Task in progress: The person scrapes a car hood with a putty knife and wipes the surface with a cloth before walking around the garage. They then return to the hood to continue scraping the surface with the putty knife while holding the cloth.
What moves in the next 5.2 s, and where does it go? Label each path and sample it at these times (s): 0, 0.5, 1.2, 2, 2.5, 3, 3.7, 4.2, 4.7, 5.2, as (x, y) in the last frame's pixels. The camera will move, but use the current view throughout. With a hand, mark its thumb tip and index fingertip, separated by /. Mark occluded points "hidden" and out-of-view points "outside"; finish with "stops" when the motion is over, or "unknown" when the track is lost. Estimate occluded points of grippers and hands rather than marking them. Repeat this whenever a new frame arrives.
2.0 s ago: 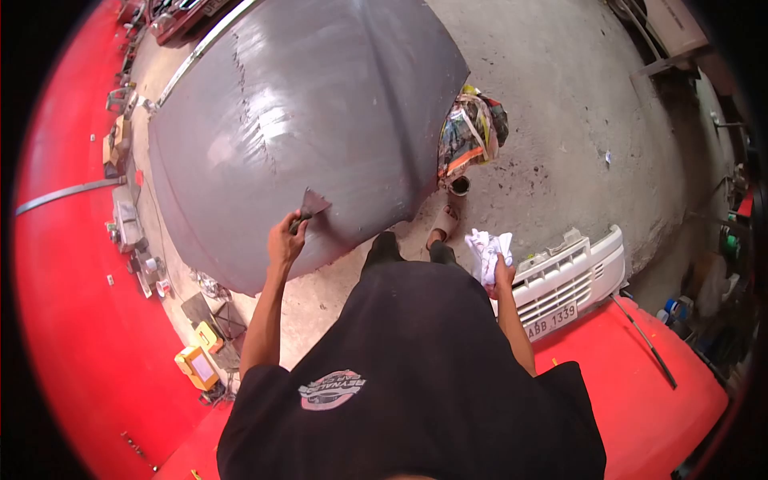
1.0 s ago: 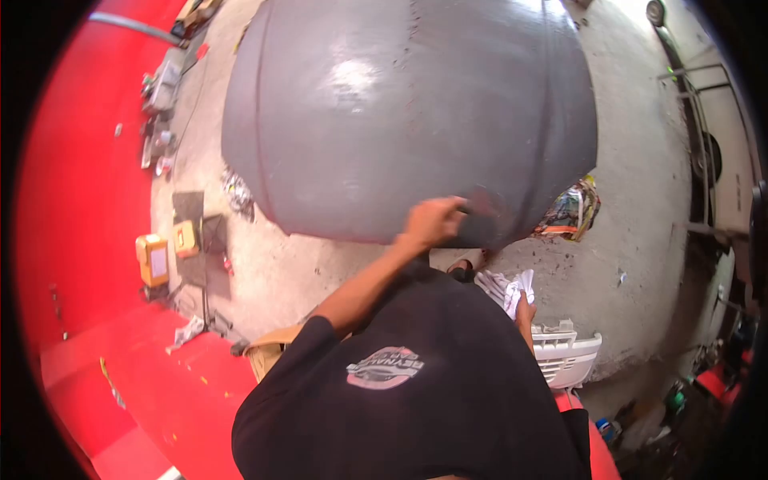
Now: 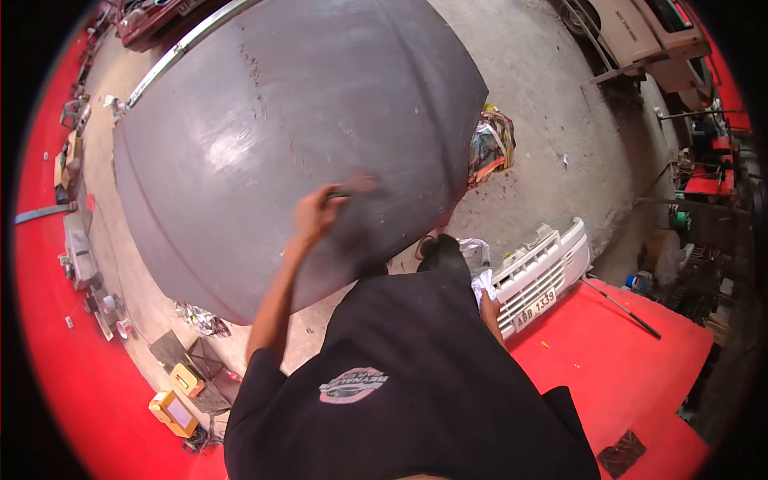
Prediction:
putty knife with dark handle: (354, 186) (373, 160) (255, 219) (412, 152) (367, 131) (346, 149) (479, 128) (344, 144) (397, 156) (320, 133)
white cloth: (480, 274) (501, 247) (519, 224) (509, 249) (493, 226) (506, 237) (508, 236) (509, 236) (504, 243) (498, 252)
left hand: (340, 199)/(336, 189) (361, 169)/(364, 162) (250, 228)/(241, 227) (404, 163)/(395, 155) (364, 138)/(358, 138) (344, 157)/(339, 159) (471, 135)/(470, 128) (340, 154)/(338, 146) (386, 168)/(382, 156) (314, 141)/(308, 137)
right hand: (482, 286)/(488, 292) (508, 245)/(510, 250) (525, 216)/(525, 225) (520, 247)/(520, 253) (503, 223)/(505, 233) (513, 233)/(513, 238) (519, 232)/(519, 238) (517, 232)/(516, 239) (517, 244)/(517, 251) (508, 261)/(509, 270)

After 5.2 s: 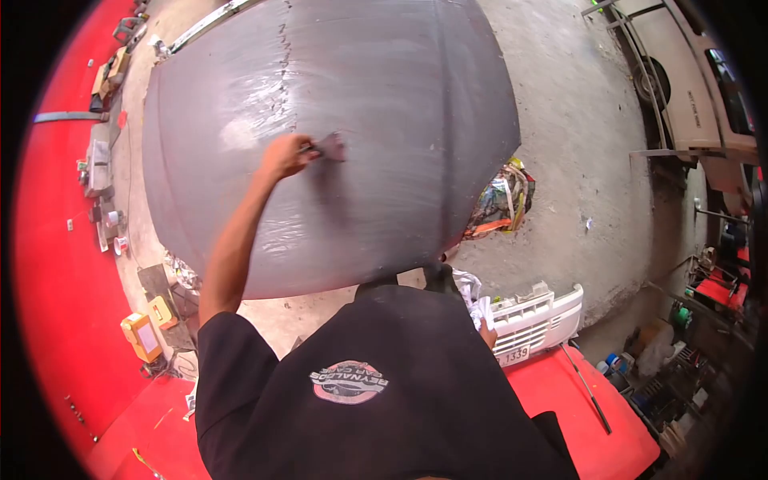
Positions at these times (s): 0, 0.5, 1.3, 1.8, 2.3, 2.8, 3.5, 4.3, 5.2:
putty knife with dark handle: (324, 148) (379, 158) (488, 157) (237, 143) (489, 133) (251, 148) (367, 122) (473, 162) (515, 197)
white cloth: (476, 305) (484, 301) (492, 311) (478, 287) (494, 313) (484, 287) (496, 310) (522, 308) (508, 322)
left hand: (315, 154)/(312, 148) (368, 167)/(367, 157) (474, 162)/(473, 152) (231, 151)/(228, 149) (476, 137)/(472, 131) (244, 157)/(239, 152) (359, 129)/(352, 122) (466, 179)/(459, 173) (506, 209)/(501, 201)
right hand: (481, 318)/(481, 325) (495, 308)/(497, 315) (507, 316)/(507, 319) (487, 297)/(487, 301) (504, 317)/(506, 319) (490, 294)/(489, 300) (503, 313)/(504, 317) (528, 308)/(527, 311) (510, 328)/(506, 332)

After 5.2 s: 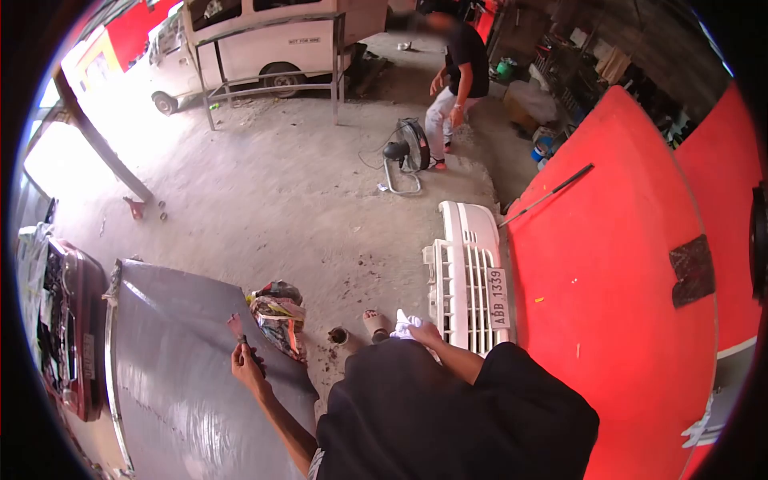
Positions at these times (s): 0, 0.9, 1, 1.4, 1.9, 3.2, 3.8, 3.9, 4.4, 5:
putty knife with dark handle: (239, 332) (242, 338) (244, 338) (251, 336) (257, 345) (258, 343) (259, 341) (258, 340) (263, 339) (274, 341)
white cloth: (406, 325) (392, 321) stops
left hand: (243, 344)/(243, 343) (246, 350)/(246, 348) (249, 350)/(248, 348) (254, 347)/(254, 345) (261, 357)/(260, 354) (262, 354)/(263, 352) (263, 353)/(263, 350) (262, 353)/(262, 350) (266, 350)/(265, 348) (276, 350)/(276, 347)
right hand: (408, 326)/(420, 326) (394, 323)/(407, 321) stops

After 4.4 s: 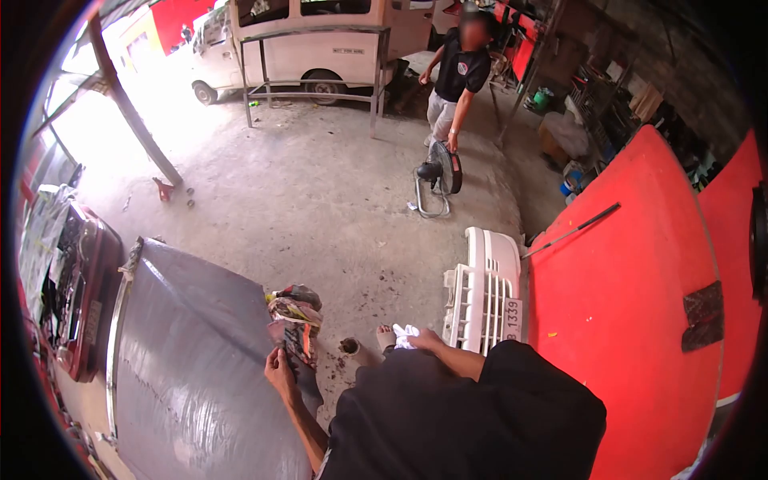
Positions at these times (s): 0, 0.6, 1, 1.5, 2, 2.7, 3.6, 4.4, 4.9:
putty knife with dark handle: (278, 338) (289, 342) (288, 344) (292, 346) (301, 347) (284, 381) (311, 378) outside (283, 393)
white cloth: (404, 336) (405, 338) (403, 337) (404, 340) (410, 347) (399, 311) (353, 303) (376, 301) (420, 351)
left hand: (280, 350)/(279, 347) (290, 351)/(291, 348) (296, 352)/(298, 349) (294, 356)/(295, 353) (303, 360)/(303, 357) (299, 386)/(290, 389) (324, 383)/(317, 390) (345, 477)/(354, 471) (294, 407)/(292, 402)
right hand: (407, 338)/(417, 339) (407, 340)/(420, 338) (406, 340)/(419, 339) (406, 343)/(416, 344) (411, 352)/(423, 348) (398, 305)/(405, 302) (347, 283)/(346, 296) (369, 296)/(374, 302) (429, 336)/(429, 343)

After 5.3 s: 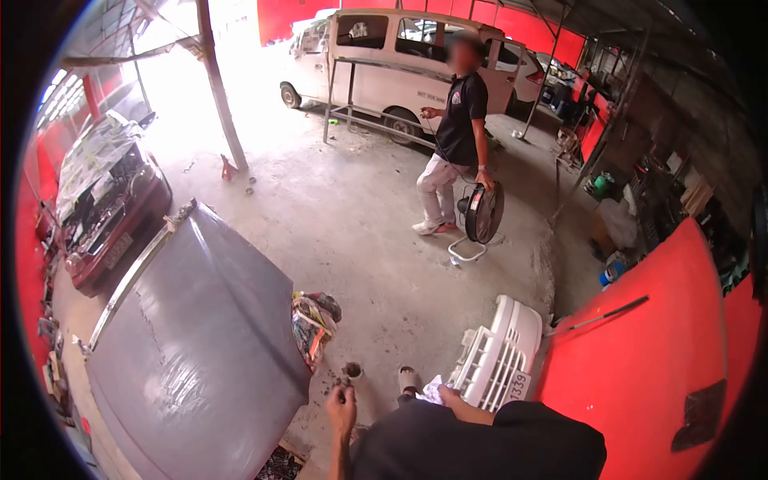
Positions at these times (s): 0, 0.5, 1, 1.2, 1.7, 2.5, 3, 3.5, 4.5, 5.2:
putty knife with dark handle: (343, 378) (366, 313) (407, 258) (389, 225) (328, 187) (243, 181) (202, 175) (158, 214) (149, 244) (142, 230)
white cloth: (433, 391) (445, 344) (453, 335) (450, 305) (407, 230) (323, 173) (281, 179) (260, 165) (248, 174) (248, 173)
left hand: (350, 391)/(349, 391) (373, 319)/(375, 325) (410, 264)/(404, 267) (390, 230)/(386, 234) (330, 190)/(328, 196) (248, 181)/(252, 182) (201, 175)/(204, 175) (161, 211)/(163, 212) (149, 246)/(153, 246) (146, 232)/(144, 234)
right hand: (439, 389)/(447, 393) (449, 337)/(450, 345) (460, 327)/(462, 334) (451, 296)/(455, 303) (408, 224)/(413, 230) (322, 168)/(329, 174) (281, 169)/(289, 173) (254, 163)/(259, 165) stops

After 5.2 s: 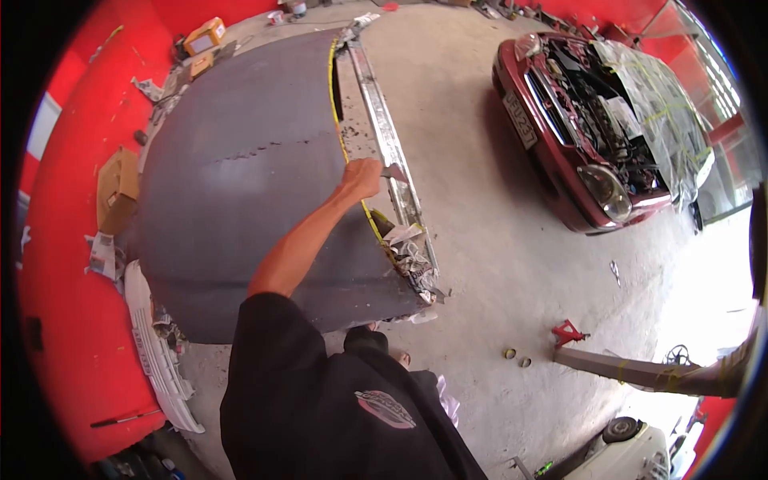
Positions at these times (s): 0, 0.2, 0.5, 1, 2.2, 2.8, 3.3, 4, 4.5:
putty knife with dark handle: (388, 172) (315, 204) (253, 383) (305, 474) (134, 338) (126, 237) (127, 255) (125, 264) (130, 254)
white cloth: (446, 398) (458, 389) (474, 374) (389, 391) hidden (173, 379) (143, 369) (147, 355) (152, 353)
left hand: (373, 179)/(374, 175) (304, 220)/(299, 216) (257, 392)/(255, 394) (307, 473)/(313, 476) (132, 349)/(134, 344) (122, 238)/(124, 235) (123, 254)/(126, 248) (121, 263)/(123, 259) (126, 254)/(128, 253)
right hand: (449, 410)/(451, 411) (453, 397)/(454, 399) (479, 369)/(482, 369) (390, 386)/(398, 385) (226, 384)/(236, 382) (174, 380)/(175, 382) (140, 360)/(143, 365) (143, 357)/(148, 361) (150, 352)/(155, 354)

